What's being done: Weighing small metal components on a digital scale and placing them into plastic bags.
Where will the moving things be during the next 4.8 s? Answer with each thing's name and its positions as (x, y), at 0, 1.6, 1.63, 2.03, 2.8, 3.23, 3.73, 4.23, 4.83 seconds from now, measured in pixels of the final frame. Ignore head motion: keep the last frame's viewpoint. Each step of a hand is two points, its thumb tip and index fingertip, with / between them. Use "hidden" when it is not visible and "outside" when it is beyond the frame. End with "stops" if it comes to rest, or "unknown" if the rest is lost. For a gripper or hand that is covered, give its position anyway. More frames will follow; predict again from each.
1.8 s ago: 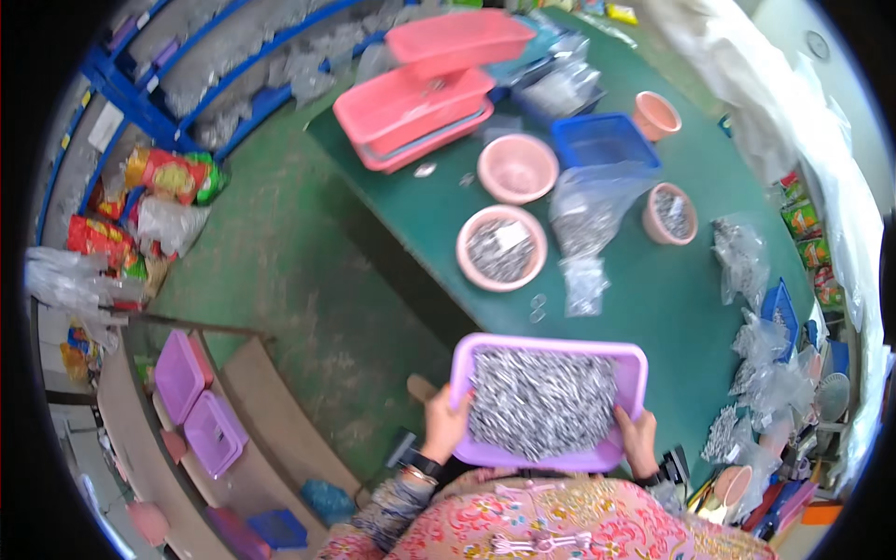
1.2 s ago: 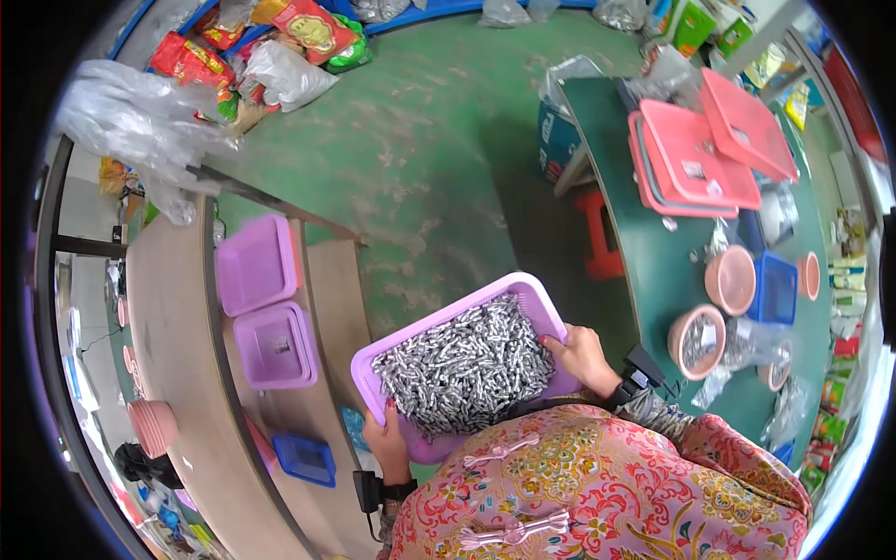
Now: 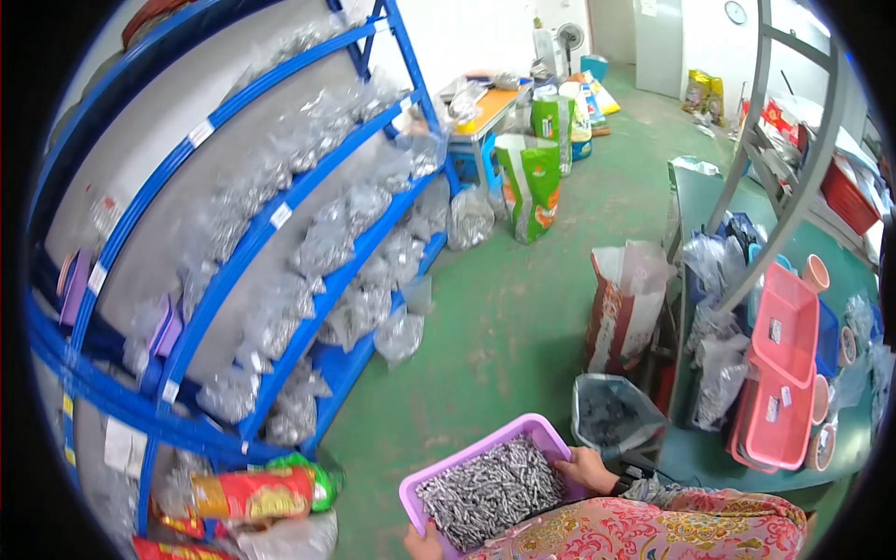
purple plastic tray of metal parts: (490, 490) (576, 142) (576, 140) (574, 115) (503, 115) (508, 110) (502, 98) stops
large crumpled clear plastic bag: hidden (468, 104) (468, 104) (468, 104) (468, 104) (468, 104) (466, 114) stops
left hand: (427, 524)/(426, 520) (545, 141)/(543, 144) (545, 139)/(543, 142) (549, 116)/(546, 118) (495, 129)/(493, 133) (503, 118)/(504, 122) (467, 108)/(462, 108) (456, 122)/(450, 122) (461, 106)/(465, 113)
right hand: (552, 464)/(556, 456) (613, 147)/(616, 149) (612, 145)/(616, 147) (602, 115)/(605, 119) (512, 107)/(512, 109) (515, 104)/(513, 107) (483, 84)/(480, 86) (472, 83)/(470, 85) (494, 87)/(492, 89)

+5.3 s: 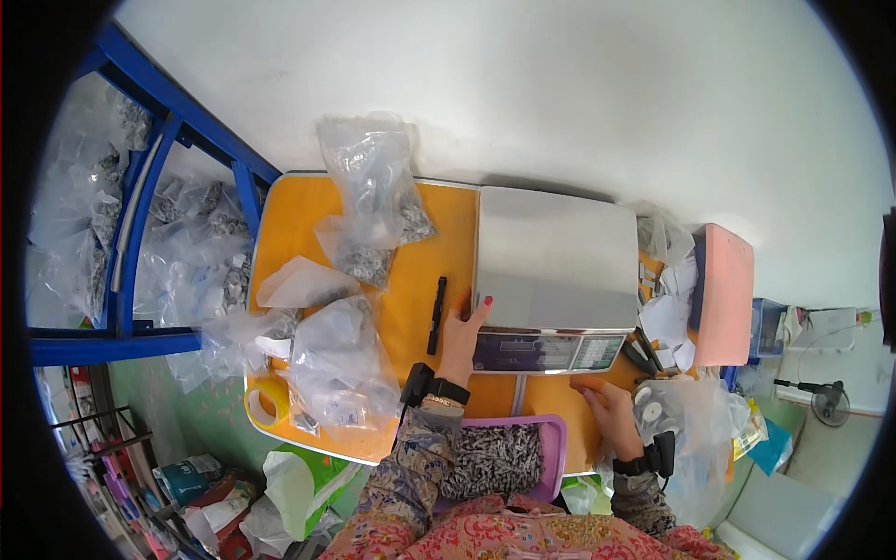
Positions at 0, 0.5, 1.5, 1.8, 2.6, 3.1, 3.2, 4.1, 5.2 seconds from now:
handful of small metal parts: hidden hidden hidden hidden (479, 452) (489, 456) (490, 459) (563, 487) (600, 288)
left hand: (487, 302)/(476, 292) (484, 300)/(473, 287) (408, 323)/(402, 306) (423, 388)/(417, 363) (421, 445)/(423, 421) (416, 449)/(419, 429) (416, 450)/(419, 429) (420, 453)/(423, 430) (422, 456)/(417, 432)
right hand: (586, 391)/(580, 380) (574, 407)/(569, 396) (566, 446)/(561, 433) (481, 461)/(483, 438) (466, 454)/(473, 435) (475, 454)/(482, 443) (477, 453)/(483, 443) (568, 466)/(554, 474) (600, 259)/(590, 274)

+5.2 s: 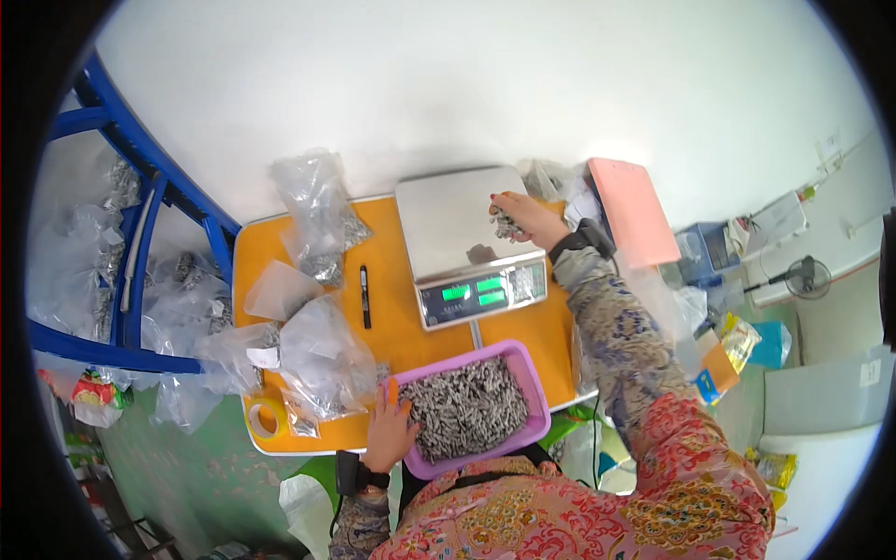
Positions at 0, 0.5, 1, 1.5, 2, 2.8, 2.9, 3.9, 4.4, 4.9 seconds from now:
handful of small metal parts: (505, 221) (453, 209) (457, 213) (457, 213) (457, 213) (460, 211) (459, 211) (475, 220) (459, 216) (474, 220)
right hand: (495, 199)/(495, 215) (446, 204)/(454, 193) (494, 209)/(491, 201) (486, 230)/(488, 222) (498, 232)/(500, 221) (473, 238)/(479, 226) (474, 239)/(480, 226) (509, 216)/(502, 207) (466, 194)/(465, 190) (496, 211)/(500, 202)

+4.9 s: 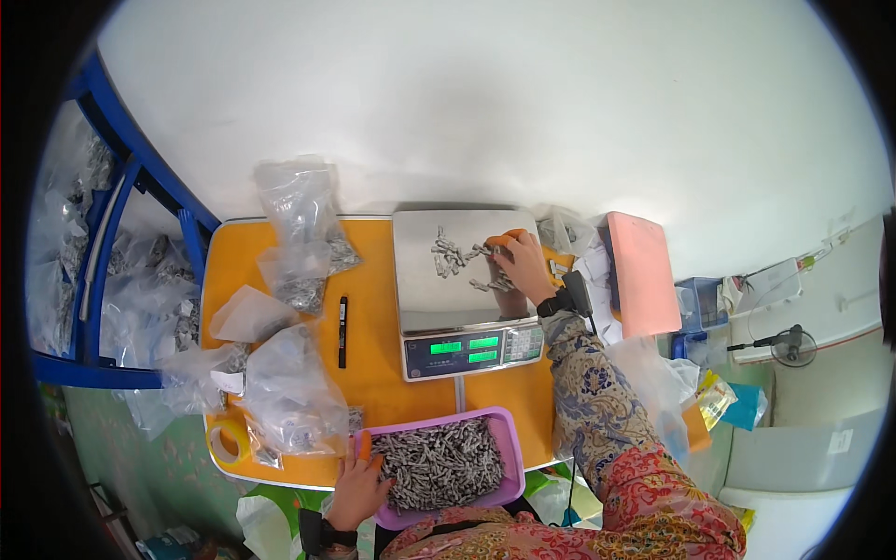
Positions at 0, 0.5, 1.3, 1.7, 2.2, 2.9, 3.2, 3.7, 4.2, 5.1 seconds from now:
handful of small metal parts: (470, 262) (468, 262) (459, 257) (453, 257) (457, 257) (454, 254) (496, 269) (486, 267) (482, 263) (489, 267)
right hand: (496, 256)/(501, 247) (497, 259)/(501, 247) (475, 263)/(480, 253) (458, 261)/(470, 250) (462, 256)/(469, 253) (461, 252)/(465, 245) (503, 251)/(504, 241) (461, 269)/(464, 259) (451, 251)/(460, 237) (486, 250)/(483, 241)

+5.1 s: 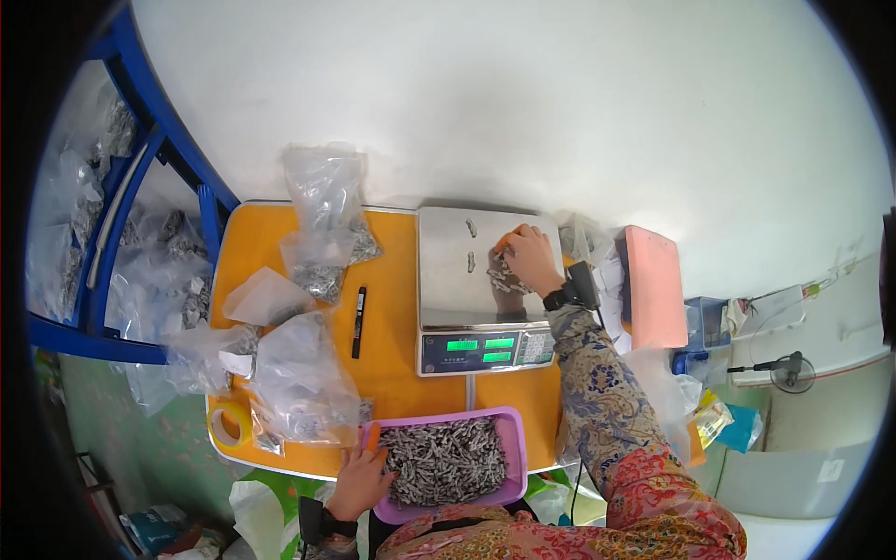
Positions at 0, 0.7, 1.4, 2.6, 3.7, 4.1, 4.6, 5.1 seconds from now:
pinch of small metal parts: hidden hidden (430, 448) (491, 280) (480, 287) stops
handful of small metal parts: hidden hidden hidden hidden hidden (397, 455) (424, 474) (410, 473)
left hand: (396, 478)/(385, 451) (396, 478)/(385, 451) (387, 470)/(383, 447) (393, 472)/(384, 446) (391, 471)/(383, 447) (402, 459)/(397, 439) (417, 455)/(441, 455) (396, 458)/(415, 450)
right hand: (509, 253)/(506, 244) (483, 279)/(484, 269) (429, 460)/(424, 449) (486, 287)/(488, 281) (468, 460)/(451, 453) (457, 460)/(442, 454) (448, 475)/(427, 460) (441, 482)/(424, 455)

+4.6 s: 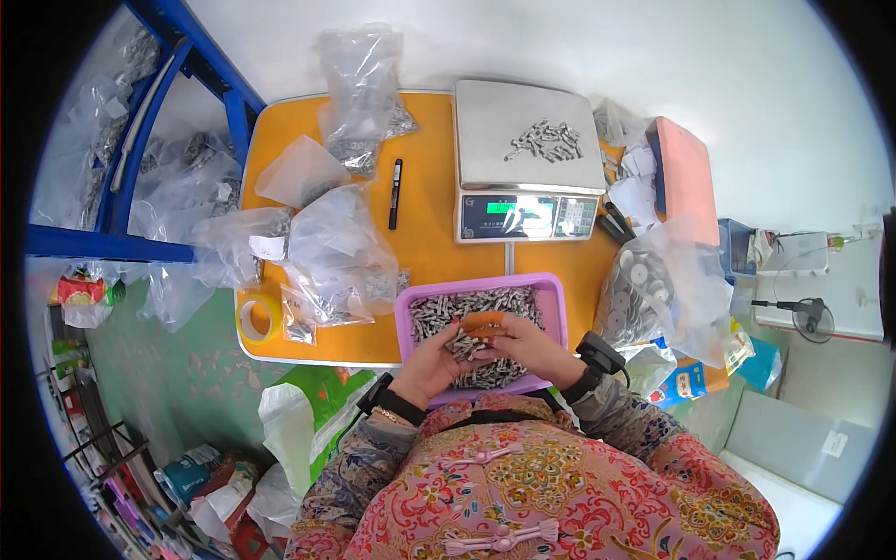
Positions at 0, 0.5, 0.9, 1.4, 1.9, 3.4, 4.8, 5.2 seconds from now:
handful of small metal parts: (463, 344) (449, 341) (450, 347) (452, 348) (459, 345) (413, 360) (431, 371) (461, 353)
few small metal parts: hidden hidden hidden hidden hidden (483, 336) (501, 335) (501, 341)
left hand: (457, 322)/(481, 324) (435, 325)/(454, 317) (431, 329)/(452, 320) (433, 329)/(459, 322) (439, 331)/(471, 323) (396, 338)/(420, 331) (423, 346)/(445, 350) (449, 327)/(473, 326)
right hand: (489, 342)/(468, 326) (483, 348)/(465, 317) (478, 340)/(462, 317) (473, 357)/(463, 332) (481, 352)/(475, 334) (478, 347)/(479, 335) (507, 328)/(497, 323) (490, 346)/(483, 327)

